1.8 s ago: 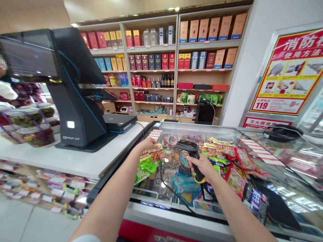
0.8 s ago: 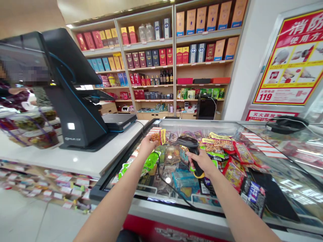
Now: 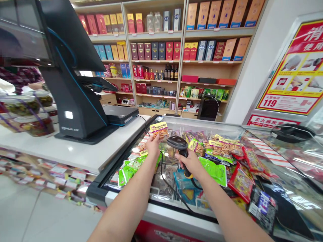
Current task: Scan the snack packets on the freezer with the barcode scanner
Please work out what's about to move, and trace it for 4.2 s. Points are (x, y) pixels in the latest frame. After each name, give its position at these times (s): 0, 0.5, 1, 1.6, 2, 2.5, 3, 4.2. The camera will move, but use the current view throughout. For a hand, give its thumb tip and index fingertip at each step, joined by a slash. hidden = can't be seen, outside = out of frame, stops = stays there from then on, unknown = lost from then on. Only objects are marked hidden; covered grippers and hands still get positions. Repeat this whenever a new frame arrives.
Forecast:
black handheld barcode scanner: (181, 151) (182, 149) (182, 150) (182, 150) (198, 142) (240, 143) (249, 147) (209, 144)
yellow-topped snack packet: (159, 131) (159, 132) (159, 133) (158, 132) (175, 130) (209, 131) (230, 142) (232, 146)
yellow-topped snack packet: (140, 149) (140, 149) (140, 149) (140, 149) (140, 149) (140, 149) (140, 149) (147, 148)
left hand: (160, 134)/(158, 134) (160, 135)/(157, 136) (160, 135)/(157, 136) (160, 135)/(157, 136) (175, 133)/(171, 135) (207, 131)/(201, 134) (222, 140)/(217, 136) (144, 157)/(148, 147)
right hand: (174, 155)/(178, 154) (175, 155)/(179, 154) (175, 154)/(179, 155) (176, 153)/(181, 154) (189, 145)/(193, 145) (231, 141)/(233, 145) (239, 144)/(240, 149) (200, 145)/(203, 146)

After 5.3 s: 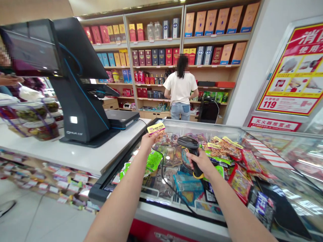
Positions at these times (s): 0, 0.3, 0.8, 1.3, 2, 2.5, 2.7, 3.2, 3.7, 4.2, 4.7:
black handheld barcode scanner: (192, 151) (191, 151) (187, 154) (187, 154) (186, 154) (186, 154) (186, 154) (204, 145) (253, 149) (266, 161) (249, 157)
yellow-topped snack packet: (156, 130) (161, 135) (162, 136) (163, 137) (163, 137) (163, 137) (162, 137) (179, 133) (226, 138) (246, 156) (249, 164)
left hand: (160, 133)/(158, 132) (165, 139)/(162, 135) (166, 140)/(163, 136) (166, 140)/(163, 136) (167, 141)/(163, 137) (166, 141)/(163, 138) (166, 141)/(163, 138) (182, 137)/(179, 134) (228, 142)/(222, 139) (242, 162)/(242, 156) (199, 145)/(197, 143)
right hand: (185, 153)/(189, 155) (184, 155)/(189, 157) (180, 158)/(184, 159) (180, 158)/(183, 159) (180, 158)/(183, 158) (180, 158)/(183, 159) (179, 158)/(184, 158) (196, 148)/(200, 149) (242, 148)/(247, 154) (253, 156)/(259, 165) (237, 156)/(243, 160)

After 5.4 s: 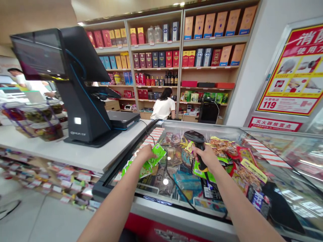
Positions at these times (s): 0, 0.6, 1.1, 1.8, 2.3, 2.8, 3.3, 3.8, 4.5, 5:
black handheld barcode scanner: (198, 145) (196, 147) (196, 148) (191, 141) (178, 154) (179, 154) (181, 154) (181, 154) (189, 148) (226, 144)
green snack packet: (156, 154) (164, 151) (168, 164) (163, 133) (166, 136) (165, 137) (165, 136) (165, 137) (171, 138) (210, 144)
left hand: (156, 158)/(152, 152) (163, 150)/(161, 145) (177, 159)/(179, 152) (162, 134)/(160, 132) (166, 136)/(164, 135) (164, 136)/(163, 137) (163, 136)/(162, 136) (164, 135)/(163, 137) (169, 138)/(168, 139) (208, 141)/(206, 144)
right hand: (191, 147)/(195, 149) (188, 149)/(193, 152) (189, 150)/(193, 151) (183, 146)/(188, 147) (174, 161)/(177, 158) (175, 162)/(179, 160) (176, 161)/(180, 160) (176, 161)/(180, 160) (183, 153)/(186, 154) (217, 146)/(220, 147)

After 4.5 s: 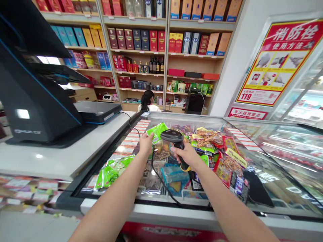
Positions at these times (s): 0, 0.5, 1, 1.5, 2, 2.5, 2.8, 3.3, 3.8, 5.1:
black handheld barcode scanner: (177, 143) (214, 136) (228, 144) (223, 144) (201, 137) (184, 142) (185, 143) (185, 144) (183, 146) (187, 147)
green snack packet: (157, 132) (198, 137) (214, 152) (219, 156) (225, 159) stops
green snack packet: hidden (122, 168) (122, 168) (122, 168) (122, 168) (122, 167) (116, 168) (116, 161) (126, 151) (146, 165)
left hand: (155, 132)/(153, 134) (196, 134)/(193, 137) (212, 148)/(209, 139) (199, 141)/(196, 136) (125, 172)/(128, 159) (115, 179)/(123, 165) (114, 165)/(118, 162) (121, 154)/(109, 158) (122, 155)/(123, 149) (144, 158)/(141, 155)
right hand: (170, 149)/(174, 149) (206, 139)/(207, 139) (219, 144)/(222, 147) (215, 144)/(217, 146) (192, 141)/(195, 143) (176, 147)/(181, 147) (177, 148)/(182, 148) (177, 149)/(182, 150) (176, 150)/(180, 151) (180, 151)/(184, 151)

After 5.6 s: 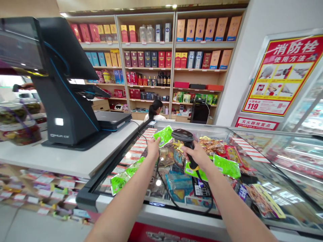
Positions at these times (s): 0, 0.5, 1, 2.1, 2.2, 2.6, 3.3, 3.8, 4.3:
black handheld barcode scanner: (187, 143) (180, 154) (178, 154) (182, 152) (181, 153) (184, 150) (217, 139) (217, 143) (191, 146)
green snack packet: (164, 136) (163, 136) (163, 136) (162, 137) (162, 138) (165, 138) (191, 141) (194, 146) (185, 146)
green snack packet: (135, 167) (135, 167) (135, 167) (135, 167) (135, 167) (135, 167) (135, 167) (135, 167) (143, 166)
left hand: (162, 136)/(160, 138) (158, 136)/(159, 138) (158, 136)/(159, 138) (157, 137)/(158, 141) (157, 137)/(158, 140) (160, 137)/(160, 140) (187, 144)/(184, 138) (191, 149)/(189, 145) (146, 175)/(144, 164)
right hand: (181, 148)/(186, 148) (175, 161)/(178, 160) (173, 162)/(177, 160) (176, 159)/(180, 159) (176, 159)/(180, 159) (179, 154)/(182, 155) (209, 138)/(212, 143) (208, 143)/(212, 145) (184, 150)/(188, 151)

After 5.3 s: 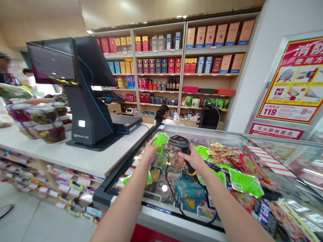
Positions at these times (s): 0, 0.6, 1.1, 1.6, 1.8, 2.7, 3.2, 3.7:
black handheld barcode scanner: (184, 149) (183, 150) (182, 151) (182, 152) (183, 152) (233, 149) (238, 155) (218, 158)
green snack packet: (160, 141) (159, 143) (160, 143) (160, 144) (160, 144) (213, 149) (218, 155) (204, 155)
left hand: (161, 146)/(158, 140) (158, 145)/(152, 144) (158, 145)/(153, 145) (160, 145)/(154, 145) (161, 146)/(155, 145) (210, 144)/(201, 144) (214, 151)/(207, 145) (157, 173)/(156, 163)
right hand: (177, 154)/(181, 153) (177, 156)/(181, 156) (176, 156)/(179, 157) (177, 156)/(179, 157) (177, 156)/(180, 156) (224, 148)/(228, 152) (228, 155)/(233, 156) (209, 160)/(213, 162)

